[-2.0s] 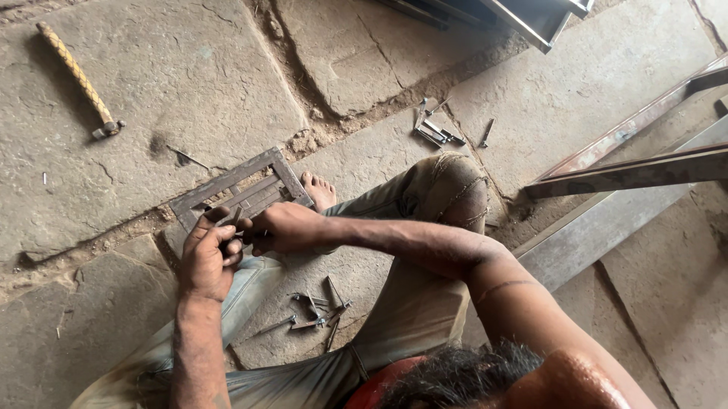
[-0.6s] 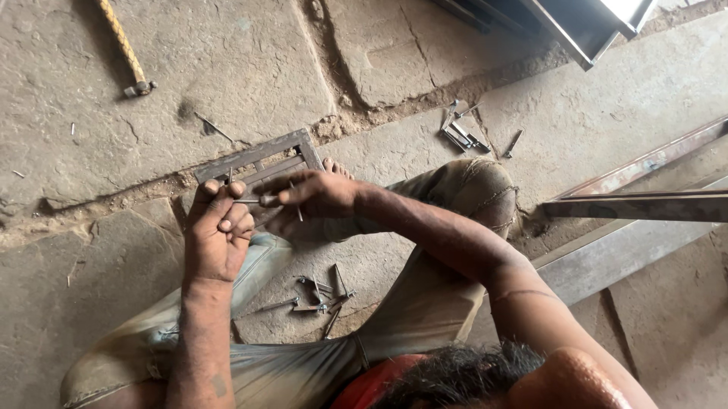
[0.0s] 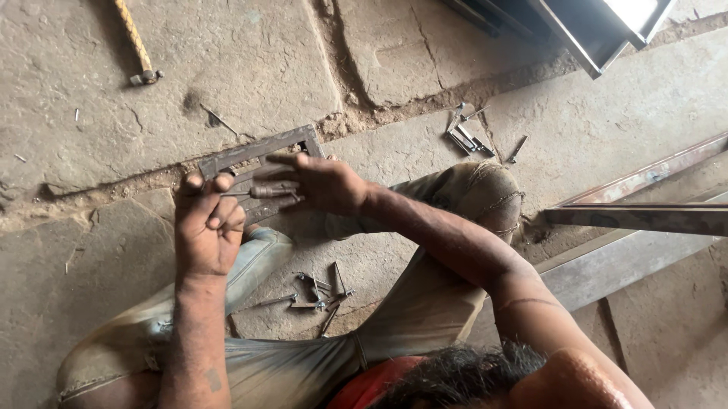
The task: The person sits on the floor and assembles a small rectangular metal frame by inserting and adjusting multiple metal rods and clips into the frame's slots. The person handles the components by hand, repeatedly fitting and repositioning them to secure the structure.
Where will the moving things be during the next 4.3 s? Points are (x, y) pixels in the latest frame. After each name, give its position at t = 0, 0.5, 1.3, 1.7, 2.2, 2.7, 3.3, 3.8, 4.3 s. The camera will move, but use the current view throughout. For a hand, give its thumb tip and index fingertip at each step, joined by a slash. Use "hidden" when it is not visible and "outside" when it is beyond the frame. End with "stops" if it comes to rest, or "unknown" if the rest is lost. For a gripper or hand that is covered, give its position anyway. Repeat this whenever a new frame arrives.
T-handle tap wrench: (266, 192) (265, 190) (278, 205) (282, 204) (287, 203) (295, 202) (296, 199) (300, 199) (303, 187)
flat metal bracket with bolt: (213, 189) (212, 189) (260, 184) (266, 197) (266, 189) (264, 201) stops
left hand: (211, 190)/(196, 183) (214, 187)/(202, 186) (251, 192)/(250, 188) (264, 198)/(264, 190) (267, 197)/(264, 189) (252, 191)/(264, 181) (231, 186)/(260, 176) (218, 184)/(260, 175) (209, 183)/(254, 177)
right hand: (298, 170)/(262, 159) (286, 186)/(268, 148) (285, 218)/(266, 195) (281, 229)/(277, 214) (284, 222)/(280, 198) (284, 219)/(276, 195) (291, 210)/(293, 195) (293, 216)/(295, 202) (287, 214)/(281, 197)

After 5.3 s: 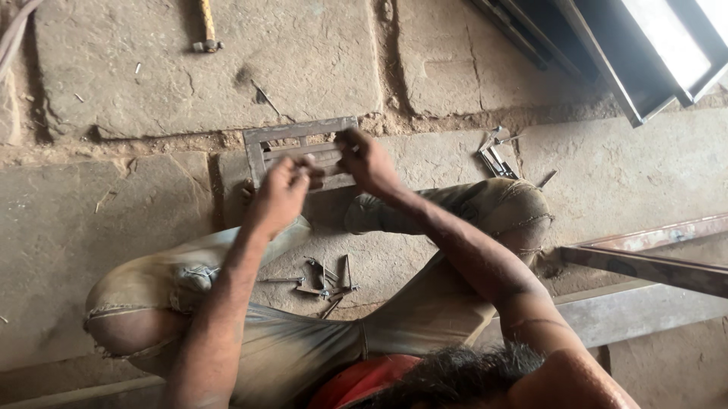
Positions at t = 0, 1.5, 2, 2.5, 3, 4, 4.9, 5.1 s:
T-handle tap wrench: (346, 148) hidden (581, 205) (395, 125) (354, 152) (345, 165) (363, 156) (360, 155)
flat metal bracket with bolt: (305, 172) hidden hidden (310, 259) stops
flat metal bracket with bolt: hidden hidden (371, 210) (372, 151) (306, 134) (332, 142) (345, 148) (338, 148)
left hand: (309, 175)/(316, 169) (339, 240)/(333, 232) (375, 220)/(372, 211) (373, 150)/(380, 141) (312, 145)/(319, 140) (331, 150)/(336, 152) (345, 157)/(343, 137) (299, 139)/(336, 140)
right hand: (340, 144)/(335, 143) (555, 204)/(583, 203) (606, 164)/(610, 174) (396, 122)/(395, 104) (359, 166)/(344, 147) (355, 181)/(343, 169) (372, 161)/(363, 158) (367, 165)/(354, 163)

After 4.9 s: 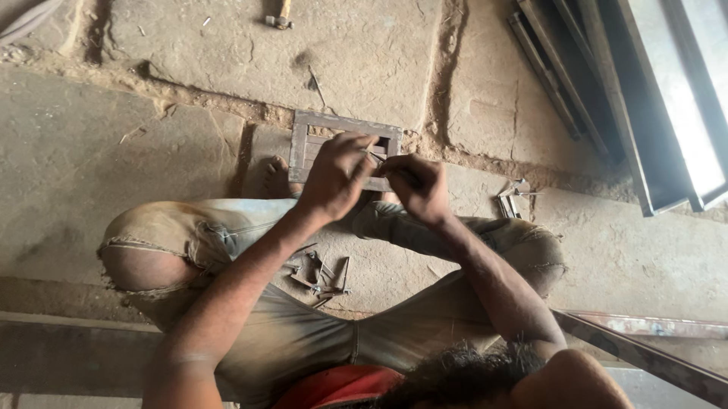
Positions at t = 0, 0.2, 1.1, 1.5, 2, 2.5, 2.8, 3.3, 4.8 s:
T-handle tap wrench: (384, 167) (383, 165) (378, 173) (377, 176) (365, 182) (354, 188) (361, 196) hidden hidden
flat metal bracket with bolt: (371, 153) (363, 152) (376, 170) (352, 151) (344, 160) (337, 169) (353, 177) (365, 204) (345, 173)
left hand: (370, 161)/(371, 143) (330, 132)/(360, 144) (377, 176)/(357, 195) (351, 156)/(348, 171) (351, 168)/(339, 185) (335, 140)/(339, 174) (349, 153)/(348, 183) (375, 200)/(351, 200) (342, 147)/(345, 179)
right hand: (391, 174)/(384, 168) (387, 176)/(375, 171) (367, 216)/(365, 207) (380, 183)/(383, 160) (353, 204)/(351, 199) (361, 214)/(359, 195) (366, 213)/(362, 198) (355, 199)/(348, 198) (363, 203)/(359, 190)

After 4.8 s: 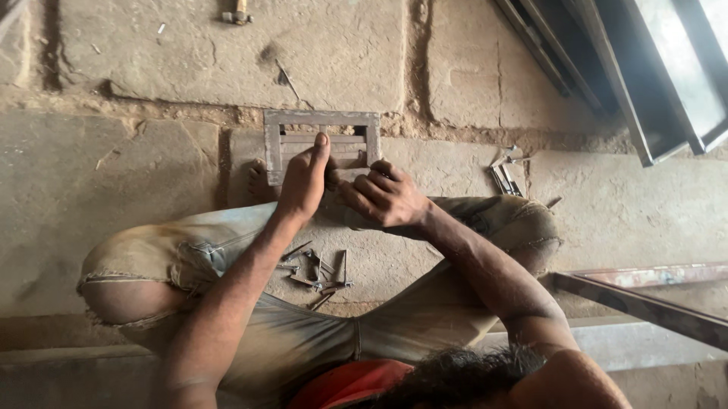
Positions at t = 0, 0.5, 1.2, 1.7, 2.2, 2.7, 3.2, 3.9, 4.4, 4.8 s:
T-handle tap wrench: hidden hidden (355, 164) (352, 183) hidden hidden hidden (355, 157) (356, 167) (354, 166)
flat metal bracket with bolt: (329, 167) (331, 164) (334, 161) (345, 145) (344, 148) (342, 151) (335, 138) (325, 155) (343, 159) (346, 168)
left hand: (321, 141)/(331, 173) (337, 173)/(329, 185) (305, 129)/(337, 148) (339, 140)/(333, 181) (340, 139)/(333, 167) (344, 155)/(340, 142) (346, 137)/(335, 163) (322, 173)/(338, 142) (341, 129)/(331, 168) (339, 139)/(330, 170)
right hand: (352, 195)/(345, 183) (356, 205)/(354, 196) (368, 172)/(366, 162) (361, 202)/(353, 187) (354, 184)/(351, 176) (361, 152)/(355, 164) (353, 180)/(353, 168) (375, 151)/(367, 156) (362, 178)/(355, 168) (356, 179)/(353, 171)

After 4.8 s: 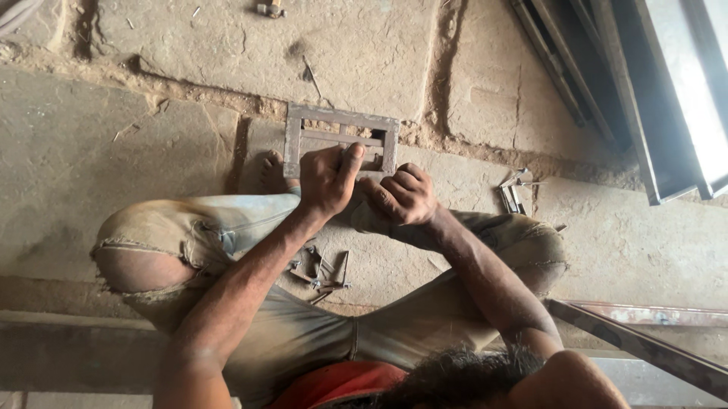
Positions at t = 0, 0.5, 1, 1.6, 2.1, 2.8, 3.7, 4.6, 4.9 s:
T-handle tap wrench: (370, 174) (369, 173) (367, 172) (357, 177) (349, 180) hidden (342, 170) (339, 150) (336, 154)
flat metal bracket with bolt: (362, 175) (366, 189) (350, 161) (357, 170) (332, 160) (340, 172) (313, 164) (311, 154) (309, 155)
left hand: (361, 146)/(346, 175) (382, 187)/(358, 183) (349, 132)/(353, 161) (371, 169)/(348, 167) (324, 131)/(335, 169) (352, 169)/(330, 174) (305, 125)/(311, 149) (299, 111)/(307, 144) (294, 115)/(304, 147)
right hand: (371, 187)/(369, 179) (369, 190)/(360, 199) (362, 187)/(368, 168) (367, 175)/(360, 184) (358, 190)/(355, 172) (352, 173)/(346, 186) (354, 201)/(364, 162) (354, 161)/(358, 137) (352, 167)/(356, 141)

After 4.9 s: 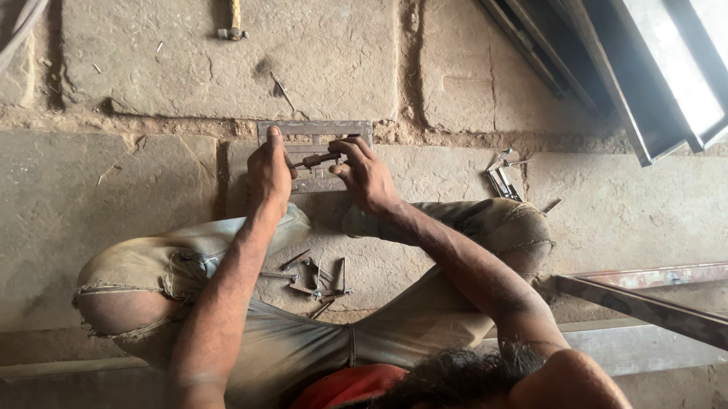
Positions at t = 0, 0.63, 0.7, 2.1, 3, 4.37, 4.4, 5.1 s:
T-handle tap wrench: (314, 160) (323, 160) (320, 158) (321, 160) (321, 166) (325, 184) (324, 182) (326, 167)
left hand: (267, 129)/(283, 159) (299, 135)/(302, 147) (287, 130)/(296, 146) (274, 131)/(293, 154) (285, 134)/(291, 155) (315, 152)/(310, 164) (313, 150)/(309, 162) (299, 143)/(306, 155)
right hand: (331, 170)/(332, 144) (340, 155)/(341, 139) (336, 162)/(344, 129) (340, 179)/(340, 144) (338, 188)/(342, 150) (341, 159)/(337, 186) (343, 159)/(337, 177) (348, 164)/(344, 165)

